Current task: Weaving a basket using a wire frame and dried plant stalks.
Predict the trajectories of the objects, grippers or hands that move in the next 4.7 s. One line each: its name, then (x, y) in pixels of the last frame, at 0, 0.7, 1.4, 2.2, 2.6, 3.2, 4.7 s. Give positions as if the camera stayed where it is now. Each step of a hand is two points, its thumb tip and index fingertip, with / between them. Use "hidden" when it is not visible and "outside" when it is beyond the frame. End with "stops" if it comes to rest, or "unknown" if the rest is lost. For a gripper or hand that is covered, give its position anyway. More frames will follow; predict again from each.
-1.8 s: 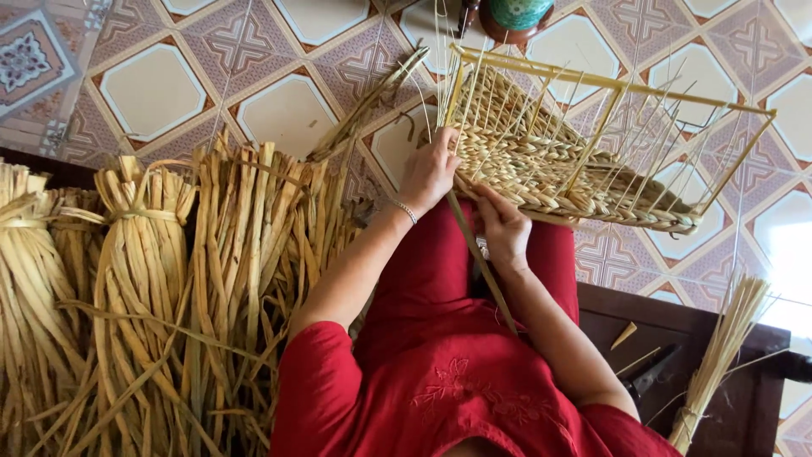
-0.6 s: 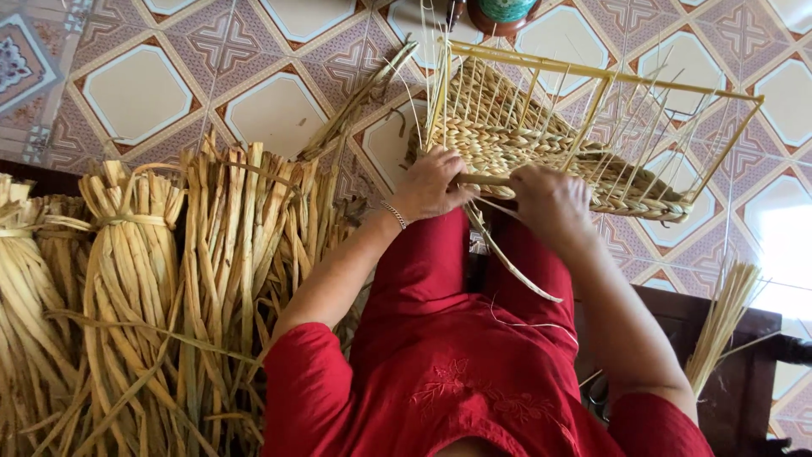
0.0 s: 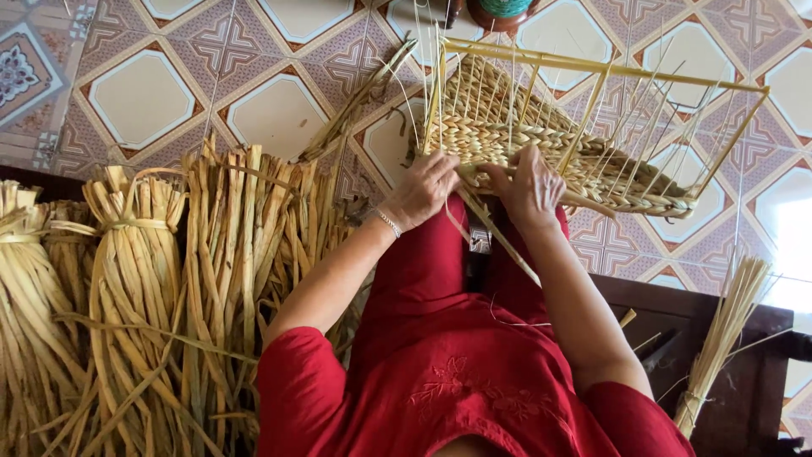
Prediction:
partly woven wire-frame basket: (571, 137) (571, 133) (571, 130) (560, 136) (557, 139) (566, 133) (480, 137)
left hand: (458, 174)/(453, 173) (464, 153)/(452, 151) (472, 145)/(465, 136) (473, 190)/(474, 182) (481, 179)/(483, 167) (465, 161)/(464, 163) (345, 194)/(344, 183)
right hand: (481, 166)/(517, 162) (467, 196)/(490, 187) (485, 175)/(496, 173) (485, 189)/(488, 182) (493, 181)/(500, 183) (480, 167)/(501, 172) (492, 171)/(502, 141)

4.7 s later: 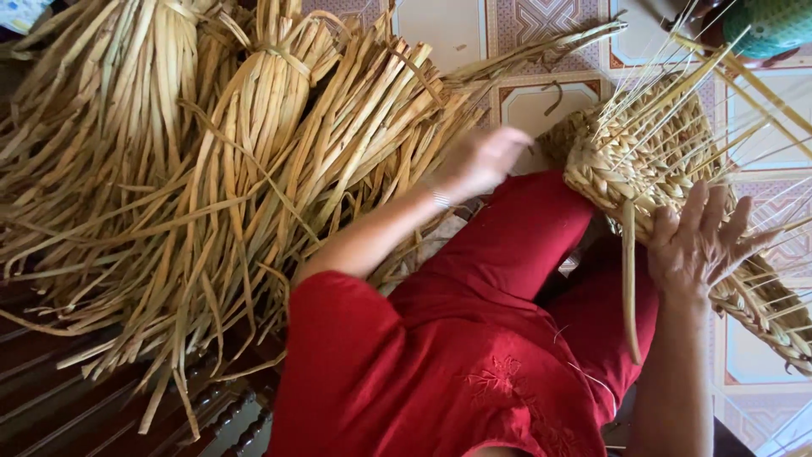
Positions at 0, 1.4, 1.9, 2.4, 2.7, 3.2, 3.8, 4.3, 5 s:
partly woven wire-frame basket: (691, 178) (791, 231) outside outside outside (809, 245) outside (803, 254) (797, 251)
long dried plant stalk: hidden (618, 277) outside (721, 383) (734, 353) (699, 352) (714, 397) (663, 321) (657, 272)
left hand: (511, 151)/(521, 140) (560, 283)/(560, 263) (635, 216)/(645, 205) (632, 209)/(634, 202) (636, 217)/(631, 217) (648, 195)/(659, 180) (635, 220)/(663, 225) (658, 234)/(655, 223) (666, 207)/(693, 193)
right hand: (671, 217)/(699, 194) (651, 283)/(639, 272) outside (684, 251)/(695, 261) (651, 224)/(663, 232) (635, 238)/(667, 235) (696, 246)/(700, 255) (690, 249)/(689, 262) (667, 256)/(686, 261)

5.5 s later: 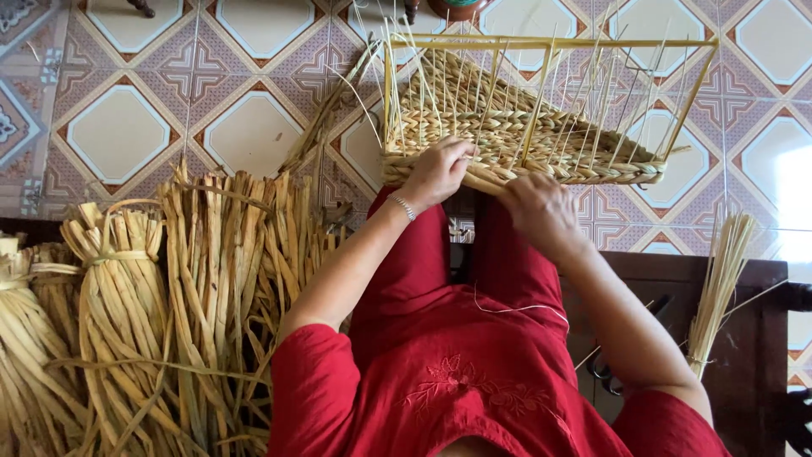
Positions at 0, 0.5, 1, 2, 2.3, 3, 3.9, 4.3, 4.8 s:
long dried plant stalk: (497, 183) (591, 203) (580, 192) (520, 172) (554, 180) (577, 171) (582, 191) (587, 197) (594, 194)
left hand: (465, 159)/(471, 155) (483, 196)/(479, 174) (473, 169)/(481, 160) (472, 147)/(483, 138) (486, 154)/(483, 157) (486, 166)/(478, 168) (490, 149)/(494, 145) (499, 155)/(489, 159) (473, 183)/(489, 160)
right hand: (500, 195)/(512, 193) (494, 165)/(515, 171) (485, 166)/(511, 158) (495, 199)/(512, 182) (494, 200)/(500, 198) (493, 173)/(498, 167) (531, 171)/(521, 177) (566, 187)/(541, 195) (518, 183)/(514, 169)

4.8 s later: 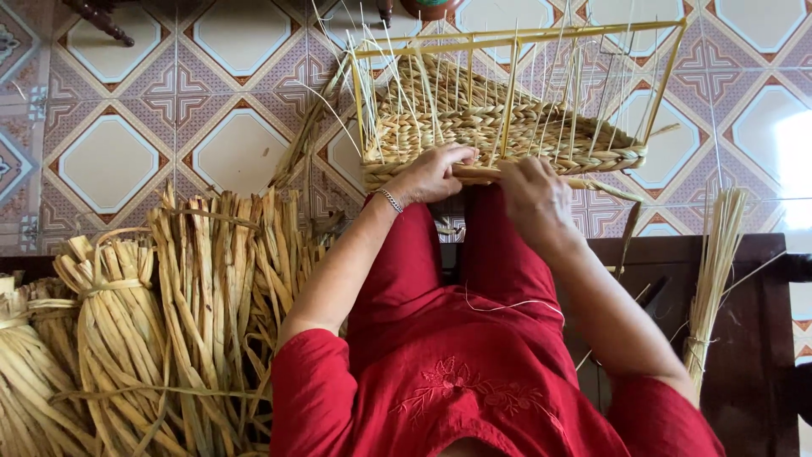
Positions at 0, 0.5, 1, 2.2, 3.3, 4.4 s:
long dried plant stalk: (577, 184) (546, 197) (578, 201) (535, 169) (573, 181) (575, 171)
left hand: (458, 181)/(472, 157) (480, 169)/(471, 161) (460, 172)/(456, 169) (466, 170)/(487, 152) (473, 158)/(468, 156) (477, 166)/(489, 149)
right hand: (500, 180)/(495, 166) (509, 164)/(510, 166) (482, 158)/(502, 156) (529, 166)/(541, 168) (495, 158)/(514, 148) (501, 160)/(502, 154)

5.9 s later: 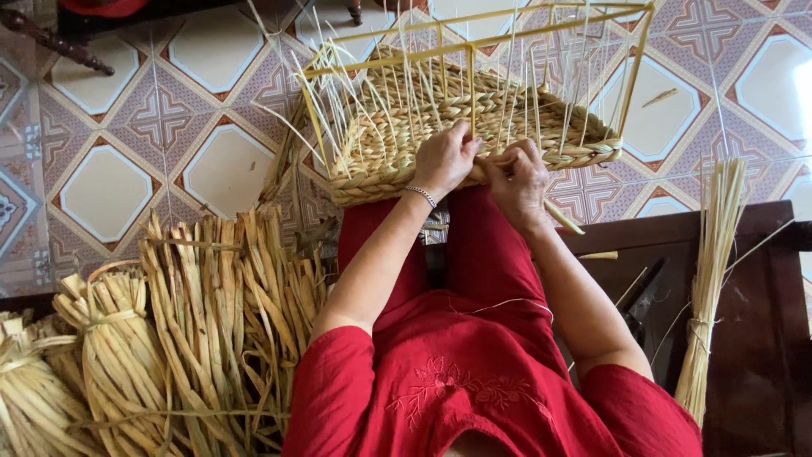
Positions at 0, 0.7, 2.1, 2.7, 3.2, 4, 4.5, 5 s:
partly woven wire-frame basket: (472, 108) (465, 110) (465, 117) (462, 117) (462, 112) (430, 131) (431, 124) (438, 123)
long dried plant stalk: (539, 201) (517, 203) (500, 195) (571, 163) (543, 162) (508, 187) (523, 177) (526, 172)
left hand: (483, 139)/(467, 142) (471, 165)/(464, 157) (484, 209)/(479, 209) (473, 151)/(462, 144) (434, 173)/(432, 160) (306, 175)/(298, 163) (311, 213)/(296, 202) (292, 275)/(288, 279)
right hand: (483, 161)/(496, 164) (516, 206)/(523, 198) (510, 204)/(509, 200) (585, 165)/(610, 166) (580, 156)/(598, 154) (564, 193)/(577, 197) (572, 187)/(581, 187) (578, 189)/(583, 183)

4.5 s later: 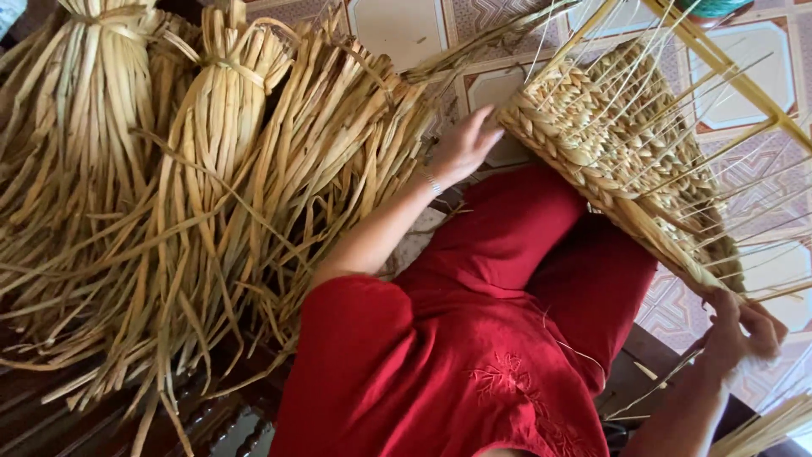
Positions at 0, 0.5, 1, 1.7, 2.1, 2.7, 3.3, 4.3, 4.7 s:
partly woven wire-frame basket: (647, 146) (651, 150) (650, 152) (712, 170) (723, 167) (712, 161) (711, 163) (712, 160) (697, 162)
long dried plant stalk: (679, 260) (683, 258) (686, 246) (720, 272) (720, 272) (638, 276) (689, 259) (709, 247) (682, 251)
long dried plant stalk: hidden (381, 197) (421, 199) (690, 359) (777, 307) (734, 295) (710, 273) (673, 279) (655, 261)
left hand: (495, 130)/(491, 108) (413, 163)/(407, 163) (459, 160)/(455, 158) (626, 222)/(626, 213) (643, 215)/(660, 213) (620, 216)/(631, 214) (653, 209)/(675, 207) (683, 218)/(680, 213) (656, 218)/(656, 213)
right hand: (718, 305)/(726, 312) (719, 311)/(729, 311) (722, 296)/(733, 291) outside (784, 290)/(787, 274) (669, 220)/(681, 222) (699, 271)/(714, 268) (709, 267)/(717, 276) (675, 249)/(701, 264)

